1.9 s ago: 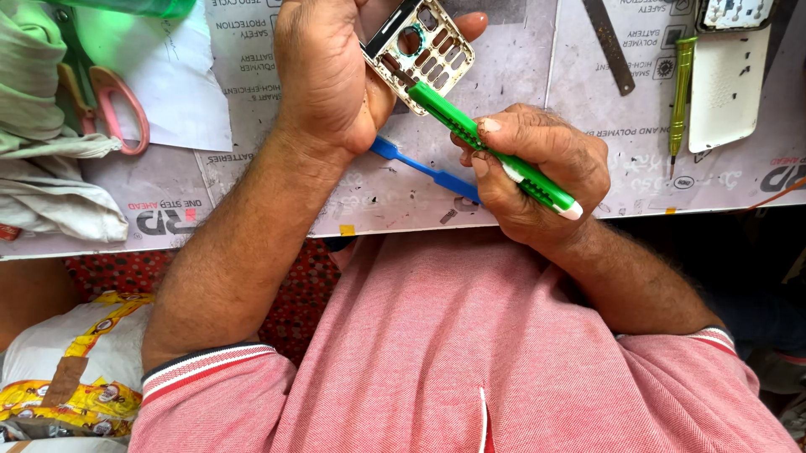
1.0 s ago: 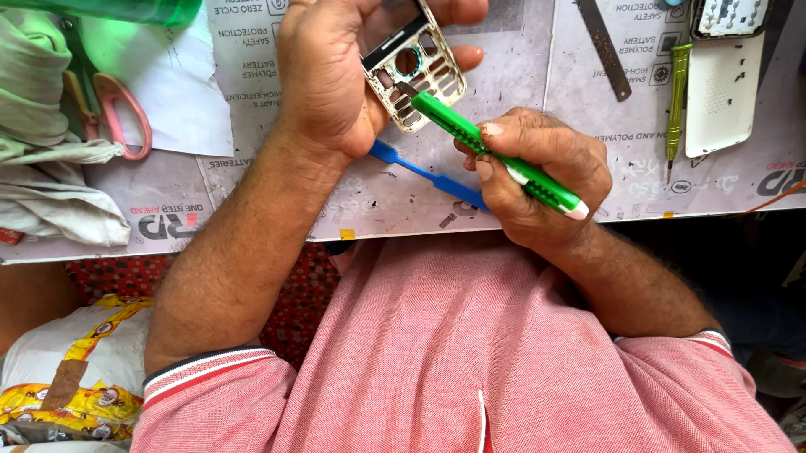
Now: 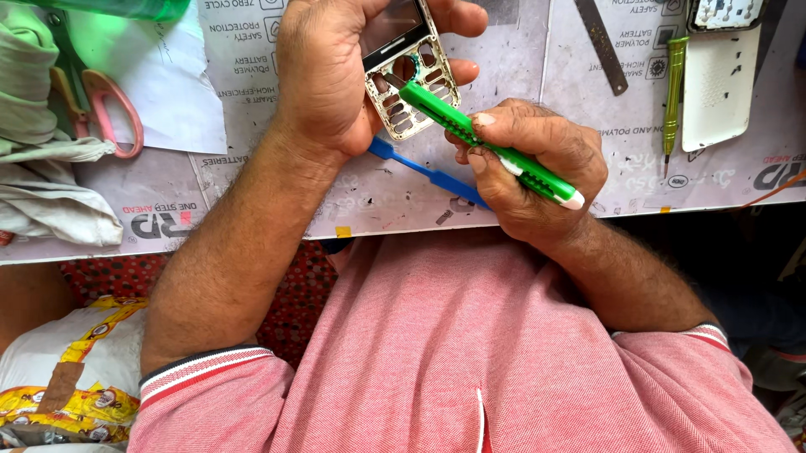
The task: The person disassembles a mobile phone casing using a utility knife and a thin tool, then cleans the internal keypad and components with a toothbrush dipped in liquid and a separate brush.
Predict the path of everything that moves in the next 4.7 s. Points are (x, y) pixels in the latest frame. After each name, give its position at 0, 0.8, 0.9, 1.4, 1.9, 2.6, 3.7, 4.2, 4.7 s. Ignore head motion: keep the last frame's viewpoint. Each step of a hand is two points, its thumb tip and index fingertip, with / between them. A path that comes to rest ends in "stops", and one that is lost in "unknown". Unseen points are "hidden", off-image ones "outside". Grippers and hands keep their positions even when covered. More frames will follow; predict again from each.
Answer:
green utility knife: (489, 145) (496, 150) (494, 149) (481, 150) (474, 152) (475, 146) (472, 157) (472, 154) (473, 150)
right hand: (477, 147)/(484, 124) (479, 144)/(489, 126) (481, 146)/(491, 127) (469, 148)/(476, 126) (466, 154)/(468, 132) (459, 153)/(466, 128) (451, 163)/(454, 141) (456, 163)/(457, 138) (457, 155)/(462, 133)

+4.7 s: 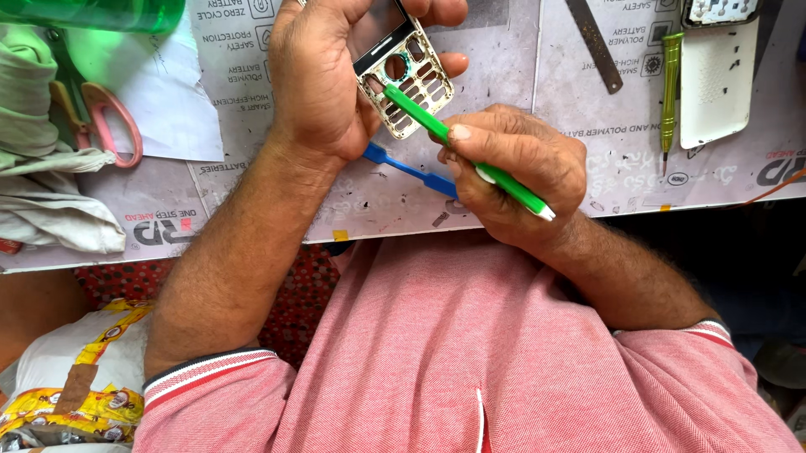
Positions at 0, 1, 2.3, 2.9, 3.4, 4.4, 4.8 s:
white phone front casing: (387, 53) (390, 72) (387, 73) (395, 84) (395, 85) (396, 80) (396, 78)
green utility knife: (466, 151) (483, 149) (488, 153) (500, 172) (499, 155) (501, 142) (506, 139)
left hand: outside outside/(425, 22) outside/(418, 14) outside/(437, 46) stops
right hand: (450, 156)/(453, 134) (463, 150)/(467, 132) (473, 152)/(484, 133) (482, 164)/(493, 147) (484, 152)/(486, 134) (486, 143)/(491, 123) (488, 138)/(495, 117)

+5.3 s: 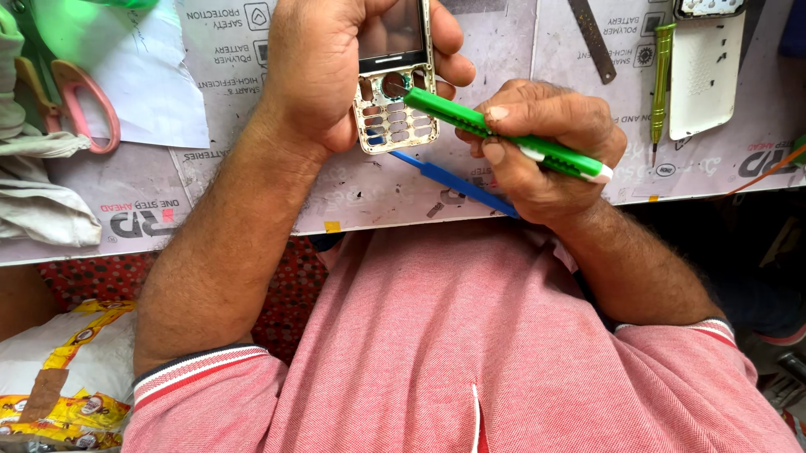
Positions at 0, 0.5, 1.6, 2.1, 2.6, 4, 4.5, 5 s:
white phone front casing: (393, 65) (396, 66) (479, 113) (481, 98) (464, 98) (464, 97) (469, 104) (467, 114)
green utility knife: (506, 135) (506, 144) (673, 97) (655, 100) (592, 163) (609, 140) (631, 143) (644, 151)
left hand: outside/(436, 25) outside/(433, 14) (432, 56)/(440, 28) (445, 151)/(506, 44) (433, 138)/(469, 51) (438, 135)/(460, 69) (447, 139)/(480, 73) (437, 147)/(473, 84)
right hand: (490, 133)/(499, 111) (492, 140)/(502, 120) (581, 87)/(601, 64) (588, 74)/(608, 43) (586, 161)/(587, 135) (546, 122)/(558, 86) (584, 145)/(573, 110) (601, 144)/(605, 124)

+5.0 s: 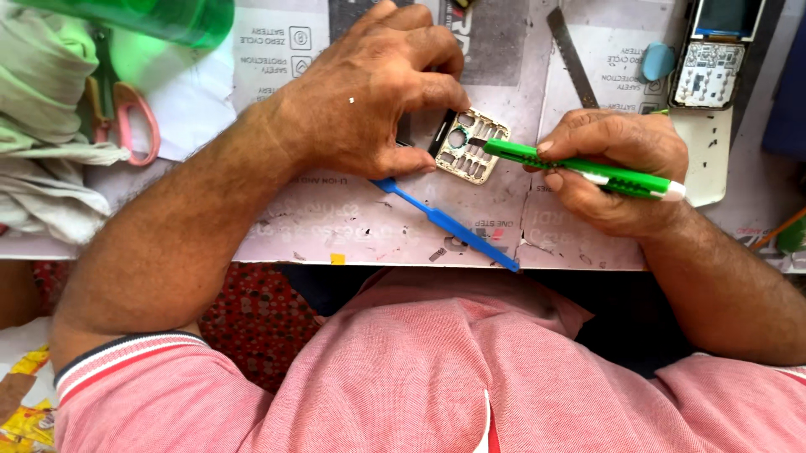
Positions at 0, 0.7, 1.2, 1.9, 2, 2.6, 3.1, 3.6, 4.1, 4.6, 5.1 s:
white phone front casing: (451, 136) (452, 119) (451, 119) (454, 120) (454, 119) (453, 118) (452, 116) (453, 118) (463, 115) stops
green utility knife: (579, 169) (585, 144) (575, 142) (579, 139) (577, 141) (576, 137) (572, 134) (568, 139) (551, 149) (556, 144) (556, 143)
left hand: (424, 162)/(457, 111) (431, 142)/(467, 85) (429, 141)/(464, 86) (427, 139)/(468, 88) (427, 137)/(468, 87) (429, 137)/(467, 87) (428, 132)/(466, 84) (431, 139)/(461, 90) (455, 158)/(443, 87) stops
right hand: (549, 165)/(552, 147) (550, 142)/(557, 122) (537, 138)/(546, 123) (541, 132)/(549, 117) (541, 140)/(547, 125) (537, 134)/(544, 113) (535, 137)/(543, 117) (534, 138)/(541, 117) (525, 149)/(532, 127) (526, 136)/(535, 121) (525, 140)/(533, 123)

